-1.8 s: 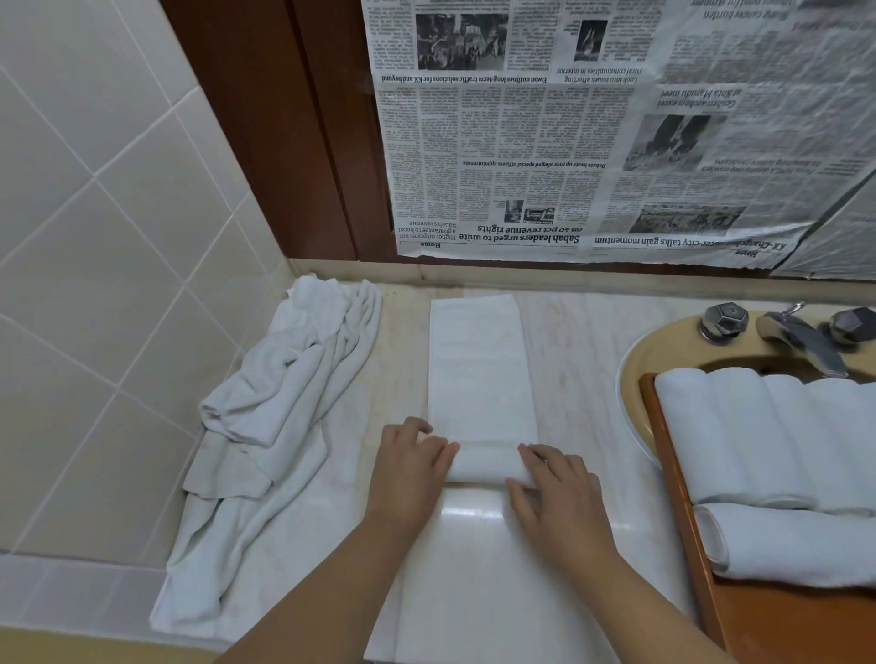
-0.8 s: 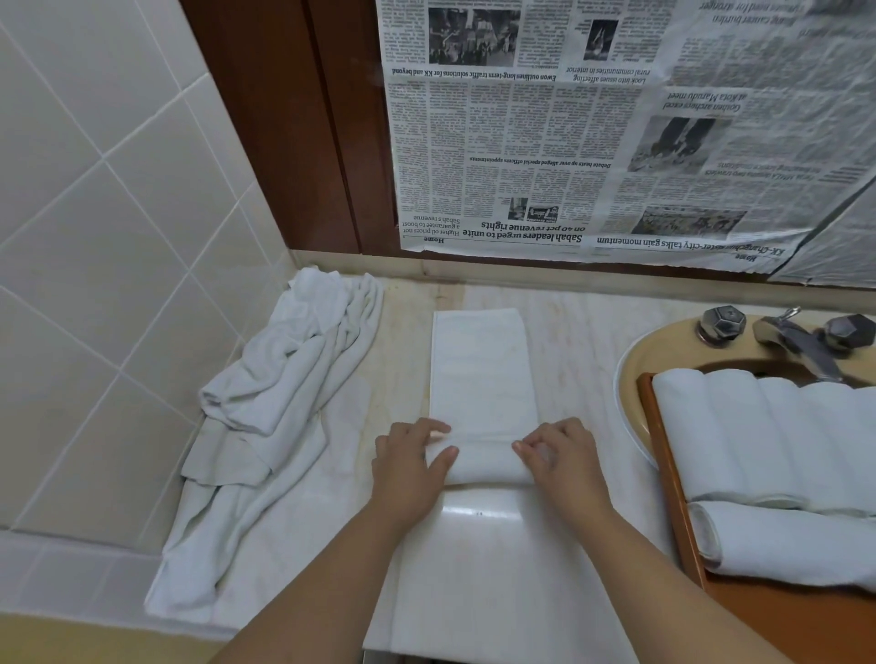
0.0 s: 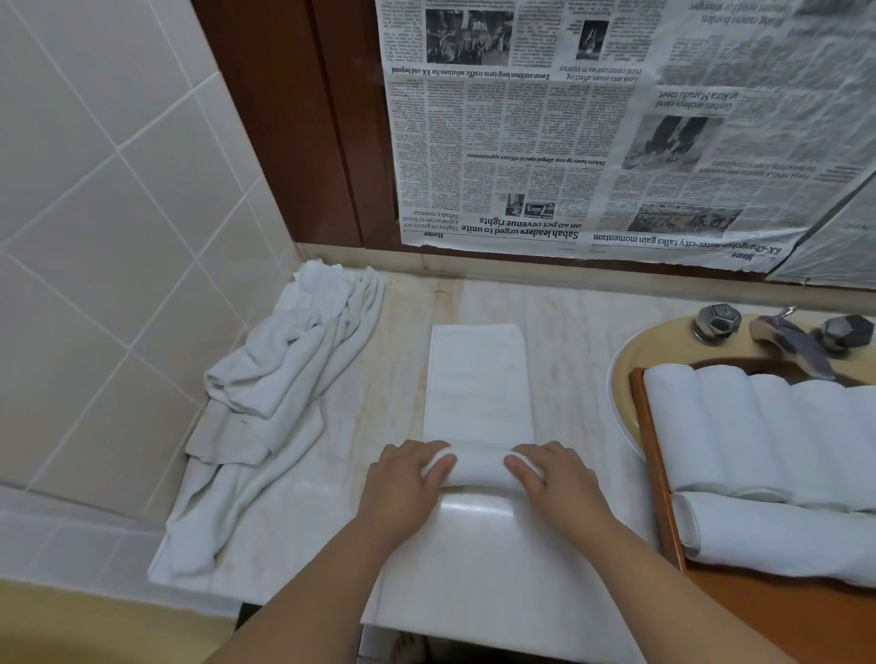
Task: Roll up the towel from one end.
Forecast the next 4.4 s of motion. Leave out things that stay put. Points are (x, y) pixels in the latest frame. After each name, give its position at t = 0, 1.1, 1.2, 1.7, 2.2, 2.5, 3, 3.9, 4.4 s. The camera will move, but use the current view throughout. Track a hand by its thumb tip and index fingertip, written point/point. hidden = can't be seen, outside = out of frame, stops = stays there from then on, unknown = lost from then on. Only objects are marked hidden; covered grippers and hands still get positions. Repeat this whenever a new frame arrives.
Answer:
white hand towel: (479, 441) (479, 439) (481, 443) (483, 448) (479, 458) (485, 464) (483, 460) (492, 451) (495, 456)
left hand: (446, 454)/(448, 445) (457, 443)/(461, 439) (454, 435)/(460, 441) (470, 482)/(450, 459) (466, 462)/(449, 451) (461, 452)/(445, 441) (457, 446)/(440, 438) (480, 464)/(471, 435) (474, 453)/(471, 431)
right hand: (512, 456)/(510, 455) (513, 445)/(518, 458) (514, 463)/(517, 463) (520, 445)/(527, 465) (520, 448)/(535, 458) (524, 458)/(541, 473) (502, 503)/(518, 469) (507, 454)/(523, 450) (509, 442)/(537, 448)

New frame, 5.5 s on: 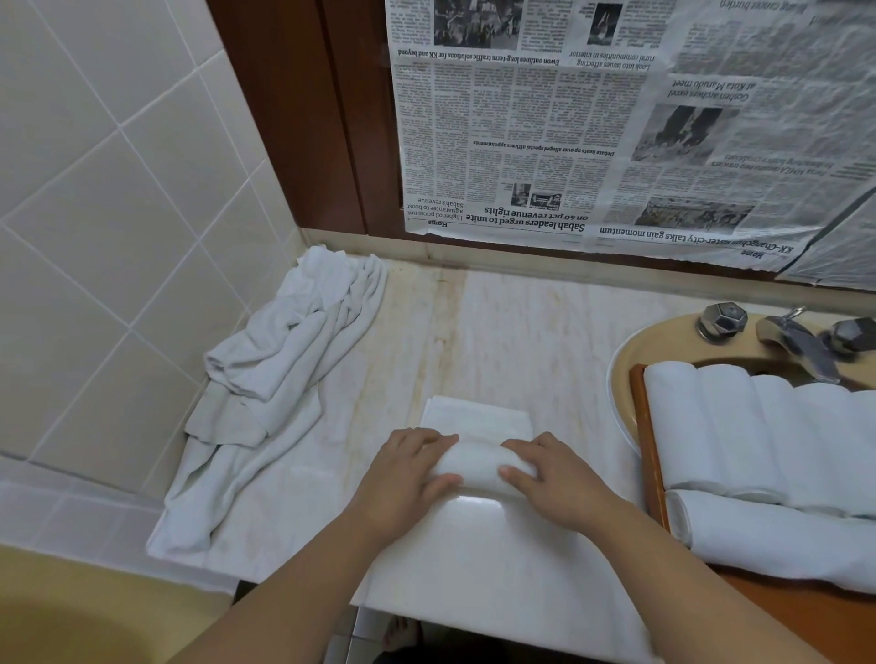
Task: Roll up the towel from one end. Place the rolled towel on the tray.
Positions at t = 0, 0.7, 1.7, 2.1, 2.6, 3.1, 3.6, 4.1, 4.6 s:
white hand towel: (478, 459) (478, 449) (487, 440) (484, 434) (471, 426) (478, 463) (564, 443) (742, 564) (811, 621)
left hand: (457, 469)/(451, 435) (445, 417)/(441, 424) (471, 430)/(449, 413) (447, 449)/(449, 417) (434, 433)/(448, 410) (463, 478)/(455, 446) (583, 440)/(551, 437) (788, 587)/(723, 506) outside/(782, 566)
right hand: (502, 463)/(500, 446) (519, 421)/(527, 436) (529, 417)/(534, 428) (531, 379)/(536, 405) (491, 465)/(492, 407) (502, 482)/(499, 449) (575, 490)/(600, 454) (718, 615)/(747, 505) outside/(779, 565)

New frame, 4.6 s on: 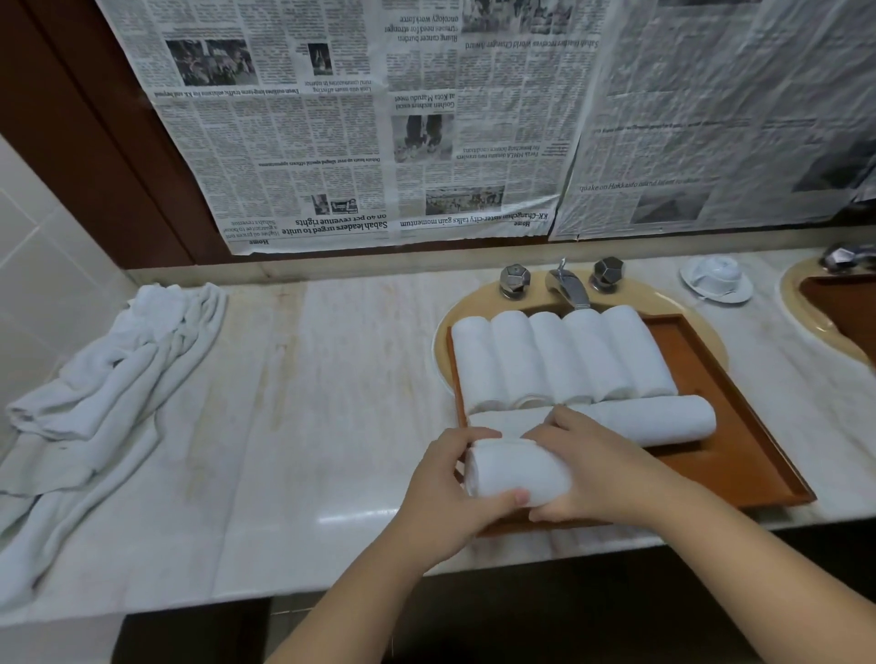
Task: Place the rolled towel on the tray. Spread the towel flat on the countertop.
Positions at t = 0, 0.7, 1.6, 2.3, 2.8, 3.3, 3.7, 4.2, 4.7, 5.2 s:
white hand towel: (523, 470) (547, 482) (544, 482) hidden hidden hidden hidden hidden hidden hidden
white hand towel: (99, 366) (99, 366) (99, 366) (99, 366) (99, 366) (100, 356) (81, 354) (64, 332) (47, 189) (66, 121)
left hand: (531, 497)/(497, 436) (531, 502)/(489, 453) (516, 487)/(463, 443) (149, 474)/(116, 466) (62, 471)/(31, 461) (73, 431)/(70, 449) (38, 420)/(45, 427) (25, 397)/outside outside outside
right hand: (527, 513)/(515, 441) (577, 499)/(605, 447) (559, 447)/(580, 414) (228, 445)/(223, 402) (82, 457)/(66, 416) (85, 427)/(87, 412) (64, 391)/(77, 397) (17, 226)/(27, 238) outside/(19, 17) outside

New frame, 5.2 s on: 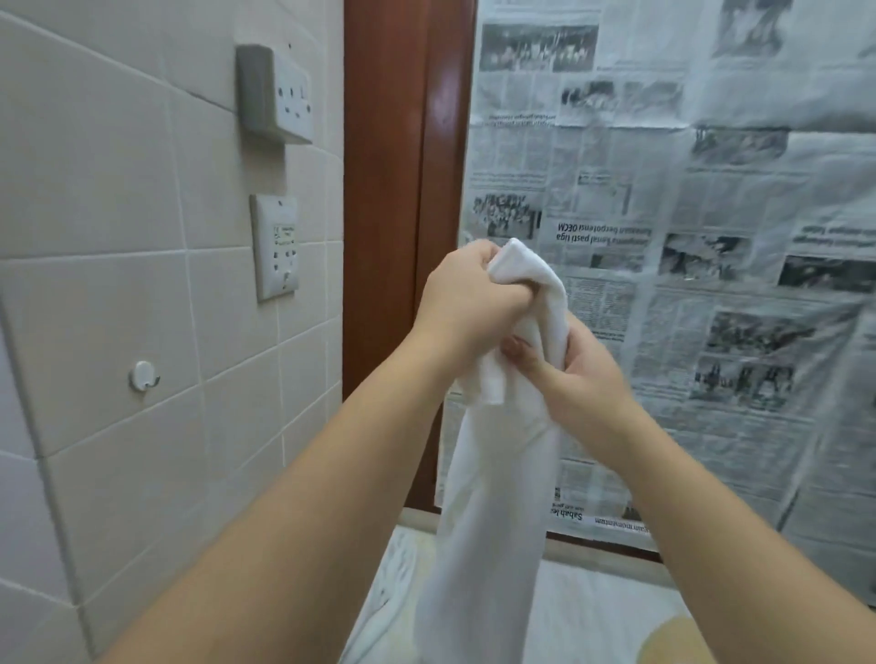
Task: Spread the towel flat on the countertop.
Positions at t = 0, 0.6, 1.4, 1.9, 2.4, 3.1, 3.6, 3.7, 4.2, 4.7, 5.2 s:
white hand towel: (500, 459) (650, 582) outside outside outside outside outside outside outside outside outside
left hand: (535, 283)/(524, 276) (770, 337)/(691, 359) (568, 568)/(549, 596) outside outside (410, 651)/(413, 654) (439, 588)/(438, 589) (442, 585)/(442, 586) (447, 576)/(446, 575) (451, 545)/(448, 540) (454, 539)/(439, 539)
right hand: (518, 330)/(517, 321) (704, 408)/(673, 426) (691, 575)/(667, 591) outside outside outside (638, 644)/(647, 658) (631, 638)/(639, 652) (615, 621)/(618, 629) (602, 585)/(611, 591) (592, 574)/(607, 586)

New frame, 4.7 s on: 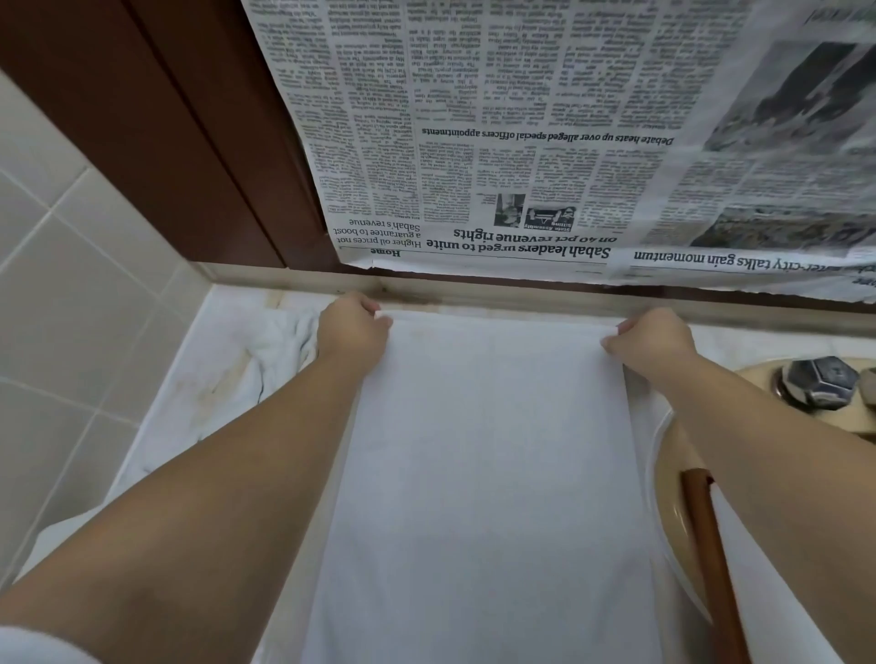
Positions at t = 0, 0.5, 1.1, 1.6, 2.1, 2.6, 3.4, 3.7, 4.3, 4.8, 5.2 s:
white hand towel: (486, 500) (485, 493) (477, 529) (469, 549) (404, 538) (423, 525) (454, 518) (453, 519) (450, 520) (445, 536) (449, 578)
left hand: (384, 316)/(377, 310) (386, 308)/(364, 308) (660, 567)/(622, 551) (627, 552)/(617, 570) (459, 537)/(472, 568) (365, 530)/(363, 547) (393, 565)/(386, 601) (379, 570)/(380, 598) (356, 566)/(361, 603) (378, 569)/(378, 594) (382, 658)/outside
right hand: (616, 341)/(628, 343) (603, 327)/(623, 338) (617, 367)/(629, 381) (623, 345)/(625, 342) (513, 318)/(510, 314) (411, 364)/(420, 352) (462, 334)/(465, 328) (458, 326)/(468, 320) (455, 309)/(465, 315) (473, 327)/(457, 320) (471, 345)/(460, 339)

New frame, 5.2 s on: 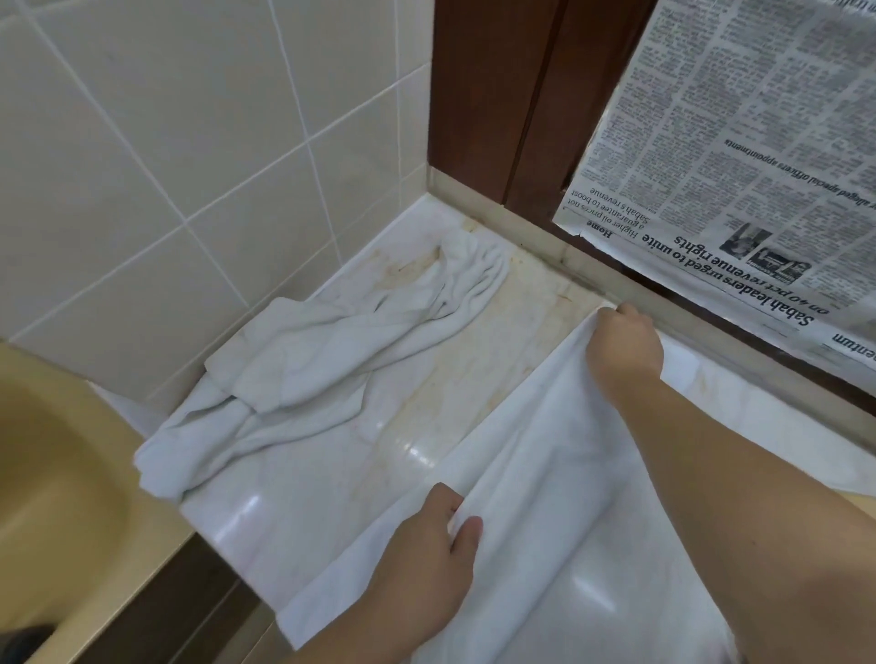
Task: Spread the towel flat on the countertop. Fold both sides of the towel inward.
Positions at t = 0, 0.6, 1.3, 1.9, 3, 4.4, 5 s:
white hand towel: (527, 500) (490, 521) (477, 519) (490, 506) (500, 501) (508, 495) (499, 511)
left hand: (475, 513)/(467, 519) (314, 624)/(327, 627) (227, 645)/(242, 660) (406, 508)/(390, 498) (425, 497)/(407, 491) (545, 572)/(473, 452) (548, 570)/(475, 451)
right hand: (620, 341)/(608, 333) (610, 343)/(609, 333) (610, 342)/(613, 327) (605, 341)/(605, 324) (596, 336)/(601, 319) (576, 407)/(587, 354) (505, 441)/(527, 389)

